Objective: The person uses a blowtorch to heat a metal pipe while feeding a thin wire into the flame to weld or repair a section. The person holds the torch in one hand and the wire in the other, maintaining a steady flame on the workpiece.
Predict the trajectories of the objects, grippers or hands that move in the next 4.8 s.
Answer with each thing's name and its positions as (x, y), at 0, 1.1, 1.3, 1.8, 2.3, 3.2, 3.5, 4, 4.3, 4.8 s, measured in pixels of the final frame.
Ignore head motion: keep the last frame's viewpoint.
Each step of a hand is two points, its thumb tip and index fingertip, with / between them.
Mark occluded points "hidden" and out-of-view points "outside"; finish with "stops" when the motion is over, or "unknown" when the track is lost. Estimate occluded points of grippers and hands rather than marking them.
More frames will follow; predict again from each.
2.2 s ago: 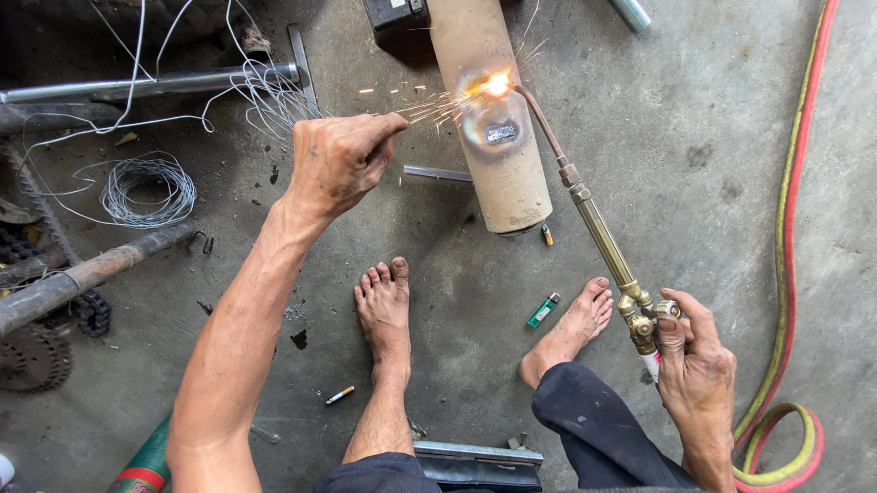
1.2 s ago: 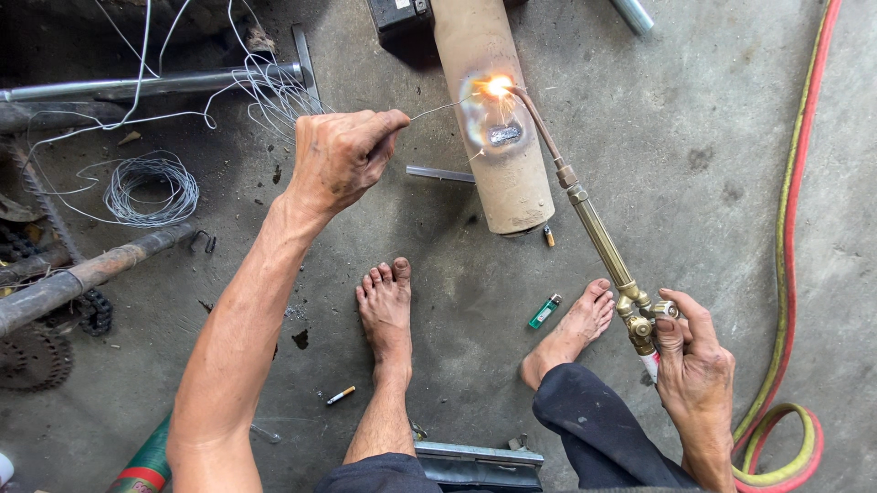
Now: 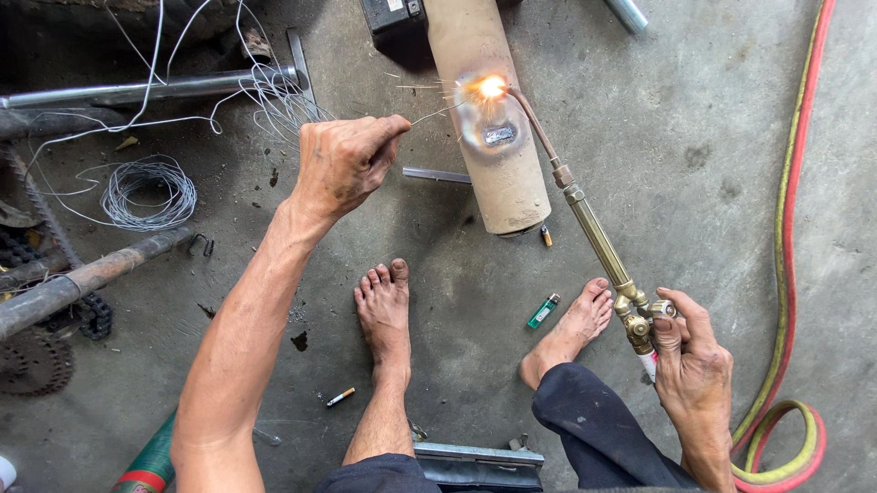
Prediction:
brass welding torch: (599, 240) (598, 240) (595, 239) (598, 238) (626, 249) (607, 239) stops
thin tangled filler wire: (281, 104) (302, 124) (300, 124) (295, 108) (296, 116) (305, 130) stops
left hand: (390, 132)/(405, 130) (394, 156)/(401, 146) (383, 154)/(391, 149) (333, 144)/(353, 144) (371, 152)/(382, 148) (380, 150)/(385, 139) stops
right hand: (660, 319)/(663, 295) (658, 316)/(660, 293) (658, 317)/(659, 294) (661, 317)/(662, 293) (684, 331)/(684, 310) (668, 319)/(670, 297) stops

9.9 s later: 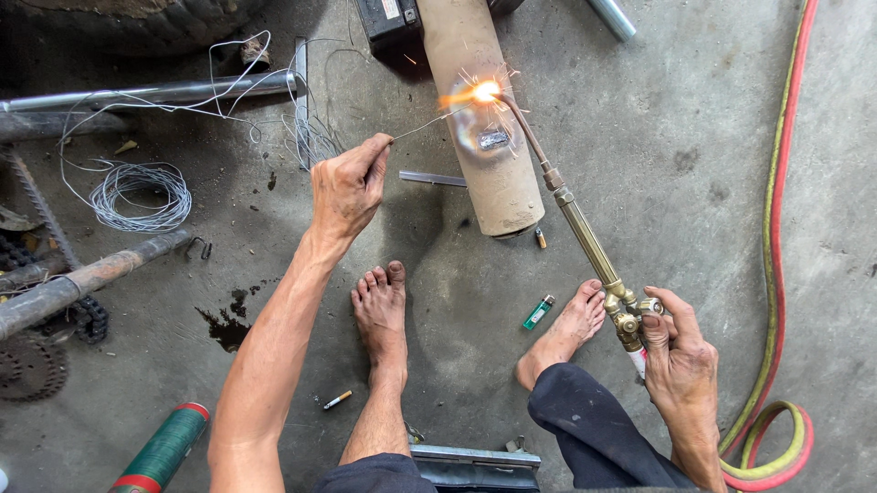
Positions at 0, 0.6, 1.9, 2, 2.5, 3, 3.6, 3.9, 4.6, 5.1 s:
brass welding torch: (589, 240) (605, 251) (665, 291) (663, 298) (667, 337) (571, 342) (525, 362) (521, 359) (578, 399) (555, 341)
left hand: (386, 149)/(391, 142) (362, 160)/(368, 148) (346, 205)/(320, 180) (333, 234)/(307, 212) (418, 372)/(411, 353) (567, 430)/(575, 365) (570, 396)/(579, 385) (568, 392)/(575, 385) (612, 428)/(617, 372) (595, 379)/(594, 345)
right hand: (649, 316)/(650, 295) (667, 331)/(667, 308) (745, 369)/(713, 338) (743, 378)/(712, 343) (746, 412)/(713, 385) (650, 378)/(624, 367) (607, 417)/(586, 399) (603, 417)/(587, 398) unknown

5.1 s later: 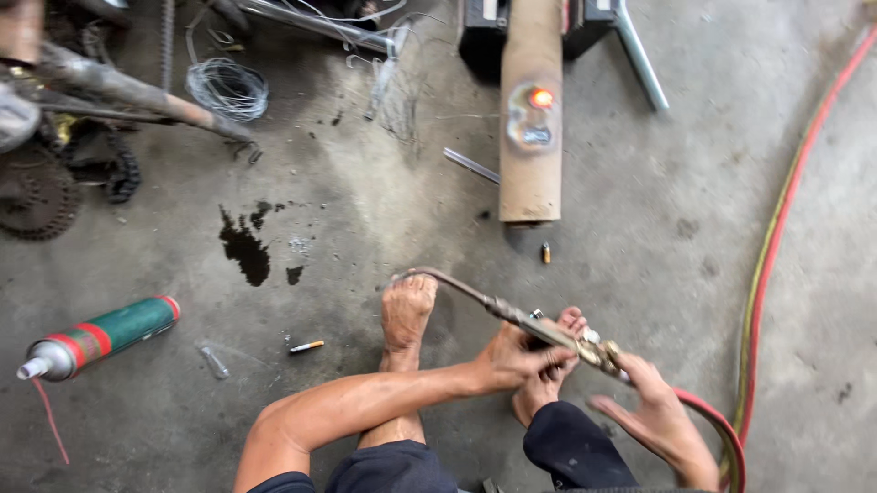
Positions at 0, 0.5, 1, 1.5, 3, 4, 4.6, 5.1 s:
brass welding torch: (541, 329) (563, 300) (600, 268) (574, 254) (622, 288) (655, 282) (655, 283) (623, 279)
white cigarette with orange filter: (307, 346) (307, 346) (318, 345) (308, 308) (496, 144) (517, 102) (532, 87) (414, 181)
left hand: (573, 358)/(579, 330) (517, 344)/(519, 331) (314, 355)/(314, 338) (317, 317)/(306, 301) (496, 144)/(501, 124) (514, 97)/(514, 83) (525, 84)/(529, 73) (405, 192)/(418, 179)
right hand: (608, 396)/(608, 351) (604, 324)/(624, 332) (635, 307)/(644, 297) (608, 293)/(627, 286) (626, 313)/(638, 317) (661, 309)/(674, 307) (661, 311)/(674, 310) (632, 309)/(643, 303)

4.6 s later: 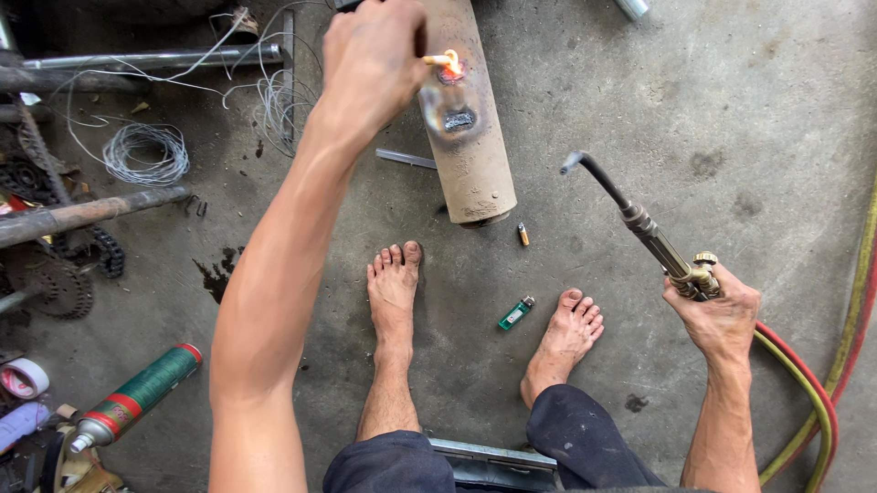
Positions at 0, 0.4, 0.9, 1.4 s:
brass welding torch: (660, 248) (621, 247) (588, 245) (501, 255)
white cigarette with orange filter: (437, 60) (283, 248) (179, 341) (406, 440)
left hand: (415, 70)/(415, 54) (269, 279)/(274, 264) (216, 355)/(205, 341) (382, 275)/(385, 243)
right hand: (670, 281)/(686, 278) (636, 282)/(650, 272) (610, 291)/(623, 271) (538, 295)/(553, 274)

